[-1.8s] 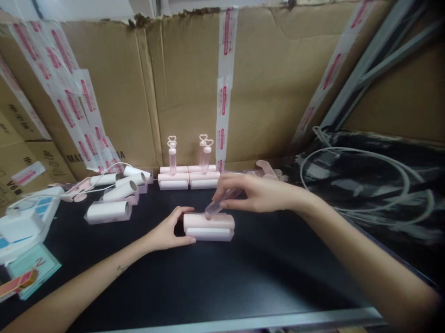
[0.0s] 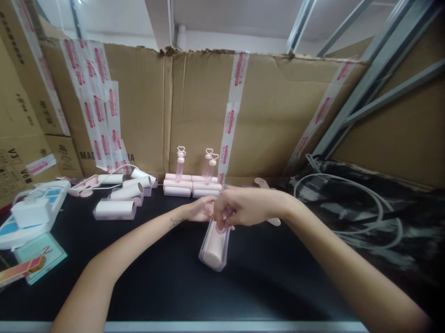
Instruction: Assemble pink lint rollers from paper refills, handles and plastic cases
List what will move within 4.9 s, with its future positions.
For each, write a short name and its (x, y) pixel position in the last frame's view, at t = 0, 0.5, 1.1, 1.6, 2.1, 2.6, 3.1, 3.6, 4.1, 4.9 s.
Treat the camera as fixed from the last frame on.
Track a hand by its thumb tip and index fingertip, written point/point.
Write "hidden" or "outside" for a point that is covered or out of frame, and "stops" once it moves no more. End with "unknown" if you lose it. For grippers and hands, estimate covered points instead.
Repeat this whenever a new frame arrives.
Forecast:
pink roller head in clear case: (215, 247) (217, 247) (203, 224) (186, 217) (204, 228) (203, 227) stops
translucent pink handle: (224, 216) (227, 220) (209, 200) (193, 196) (213, 205) (211, 203) (205, 202) stops
pink heart-shaped handle cap: hidden hidden hidden hidden hidden (228, 171) (203, 181) stops
left hand: (219, 201)/(228, 215) (240, 213)/(243, 217) (192, 221)/(192, 210) (181, 221)/(180, 207) (223, 204)/(213, 188) (220, 196)/(207, 203) (190, 174)/(207, 204) (190, 174)/(206, 204) (206, 171)/(209, 193) (201, 171)/(197, 193)
right hand: (231, 223)/(220, 231) (227, 225)/(213, 219) (225, 211)/(220, 180) (241, 196)/(234, 194) unknown

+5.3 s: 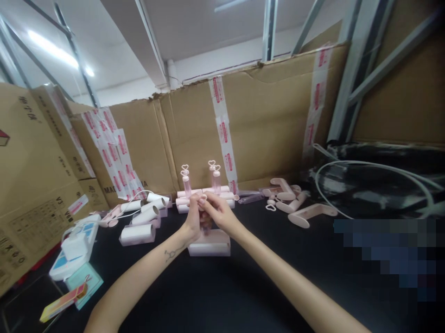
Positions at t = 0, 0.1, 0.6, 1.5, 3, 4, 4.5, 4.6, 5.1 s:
pink roller head in clear case: (209, 244) (209, 246) (209, 245) (210, 245) (209, 244) (213, 267) (214, 274) (213, 273) (217, 276)
translucent pink handle: (205, 221) (204, 222) (204, 221) (206, 222) (203, 216) (207, 234) (210, 240) (209, 240) (208, 246)
pink heart-shaped handle cap: (203, 199) (202, 198) (204, 198) hidden (201, 197) (205, 204) (208, 214) stops
left hand: (195, 188)/(200, 212) (193, 186)/(201, 212) (181, 187)/(207, 210) (191, 193)/(205, 217) (196, 195)/(206, 213) (196, 196)/(209, 226) (226, 251)/(216, 250) (212, 245)/(221, 247) (206, 214)/(225, 242)
right hand: (199, 199)/(200, 206) (198, 199)/(199, 205) (190, 197)/(190, 202) (192, 194)/(202, 196) (196, 180)/(208, 199) (191, 205)/(187, 205) (189, 216)/(182, 224) (190, 214)/(182, 230) (189, 220)/(187, 232)

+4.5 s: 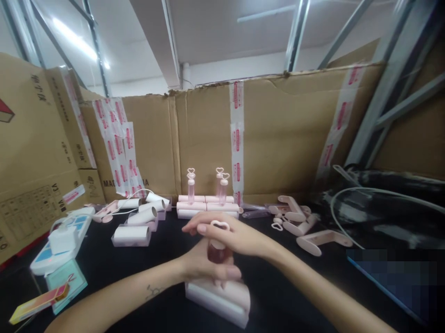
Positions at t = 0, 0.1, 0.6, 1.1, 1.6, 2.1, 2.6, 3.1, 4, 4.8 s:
pink roller head in clear case: (218, 299) (218, 299) (220, 301) (217, 300) (212, 287) (192, 229) (192, 221) stops
translucent pink handle: (218, 258) (218, 260) (214, 264) (214, 261) (213, 258) (191, 208) (192, 201) stops
pink heart-shaped handle cap: (220, 228) (219, 228) (218, 231) (211, 232) (214, 230) (191, 189) (191, 185) stops
white paper refill roll: (131, 233) (131, 233) (131, 233) (131, 233) (131, 233) (131, 233) (140, 236) (131, 247) (263, 246) (255, 258)
translucent purple plastic case: (131, 241) (131, 241) (131, 241) (131, 241) (131, 241) (131, 241) (144, 244) (136, 254) (256, 225) (191, 242)
left hand: (238, 275)/(222, 270) (224, 267)/(229, 268) (214, 226)/(233, 261) (223, 234)/(228, 255) (205, 248)/(227, 244) (182, 232)/(186, 212) (152, 242)/(151, 224) (123, 261)/(124, 242) (244, 245)/(262, 243) (176, 252)/(182, 228)
right hand: (196, 227)/(186, 234) (199, 225)/(186, 241) (195, 231)/(191, 243) (197, 241)/(194, 252) (232, 250)/(215, 222) (208, 236)/(206, 221) (228, 266)/(231, 272) (235, 275)/(241, 279) (261, 229)/(255, 231) (257, 274)/(259, 260)

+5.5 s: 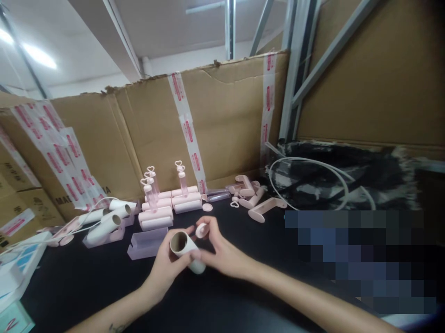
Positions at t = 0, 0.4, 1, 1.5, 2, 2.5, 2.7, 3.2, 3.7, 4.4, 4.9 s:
white paper refill roll: (186, 251) (183, 259) (178, 262) (178, 258) (176, 279) (147, 253) (162, 250) (180, 251) (178, 253) (191, 271) (175, 255)
round pink end cap: (202, 230) (189, 234) (181, 248) (178, 239) hidden hidden hidden hidden (166, 227) (184, 238) (171, 228)
round pink end cap: (207, 207) (207, 207) (207, 207) (207, 207) (208, 207) (199, 232) (198, 245) (204, 246) (205, 273) (207, 306) (203, 281)
pink U-shaped roller frame: (245, 184) (245, 184) (245, 184) (245, 184) (245, 184) (245, 184) (245, 184) (245, 184) (245, 184) (241, 184) (234, 177)
left hand: (195, 249)/(189, 233) (196, 266)/(186, 235) (189, 266)/(175, 229) (189, 264)/(173, 225) (190, 292)/(187, 273) (137, 236)/(140, 237) (148, 232)/(152, 234) (173, 230)/(177, 236) (166, 229)/(165, 219) (196, 310)/(181, 235) (191, 286)/(168, 225)
right hand: (194, 249)/(199, 230) (188, 238)/(192, 237) (192, 259)/(178, 249) (191, 265)/(171, 247) (207, 211)/(206, 207) (192, 217)/(185, 227) (190, 232)/(179, 233) (193, 232)/(178, 224) (197, 273)/(179, 236) (230, 179)/(233, 177) (225, 176)/(227, 174)

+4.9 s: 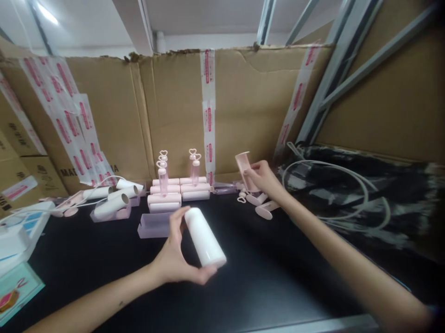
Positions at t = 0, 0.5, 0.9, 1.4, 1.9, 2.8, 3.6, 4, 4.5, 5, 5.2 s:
white paper refill roll: (205, 239) (199, 228) (202, 232) (204, 235) (197, 236) (191, 260) (187, 273) (187, 246) (186, 258) (209, 230) (195, 251)
translucent purple plastic case: (156, 226) (156, 226) (156, 226) (156, 226) (156, 226) (156, 226) (156, 226) (156, 226) (156, 226) (181, 240) (199, 262)
round pink end cap: (217, 265) (210, 250) (214, 256) (216, 260) hidden hidden hidden hidden hidden hidden hidden
pink U-shaped roller frame: (247, 172) (234, 199) (219, 231) (220, 231) (213, 230) (203, 270) (201, 272) (201, 239) (200, 252) (206, 213) (191, 235)
left hand: (210, 269)/(188, 209) (204, 255)/(183, 199) (207, 263)/(187, 205) (208, 270)/(191, 205) (211, 242)/(186, 201) (183, 275)/(190, 250) (173, 284)/(184, 258) (186, 258)/(190, 225) (194, 268)/(182, 215) (175, 247)/(166, 206) (193, 265)/(175, 218)

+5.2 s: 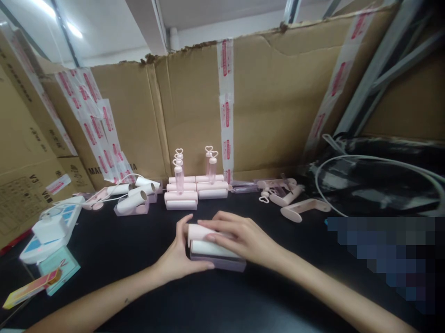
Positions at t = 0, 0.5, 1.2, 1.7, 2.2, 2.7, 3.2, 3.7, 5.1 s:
white paper refill roll: (214, 251) (215, 256) (224, 266) (215, 255) (216, 254) (217, 256) (214, 260) (218, 265) (214, 278)
translucent purple plastic case: (219, 263) (221, 267) (222, 271) (216, 260) (217, 260) (219, 262) (215, 266) (220, 268) (217, 285)
pink U-shaped roller frame: (210, 235) (212, 240) (218, 249) (214, 242) (215, 243) (216, 244) (215, 247) (215, 253) (210, 265)
translucent pink handle: (244, 189) (244, 189) (243, 189) (229, 209) (227, 221) (219, 223) (215, 224) (218, 230) (208, 239)
left hand: (212, 265)/(192, 216) (212, 273)/(197, 222) (207, 263)/(207, 241) (207, 260)/(199, 226) (208, 263)/(201, 228) (208, 265)/(202, 229) (202, 263)/(206, 228) (210, 273)/(201, 241) (233, 237)/(215, 230)
right hand: (214, 231)/(201, 219) (211, 242)/(199, 229) (248, 192)/(245, 190) (236, 208)/(224, 199) (221, 214)/(227, 212) (220, 232)/(216, 227) (215, 236)/(213, 233) (218, 234)/(216, 230) (229, 191)/(229, 186)

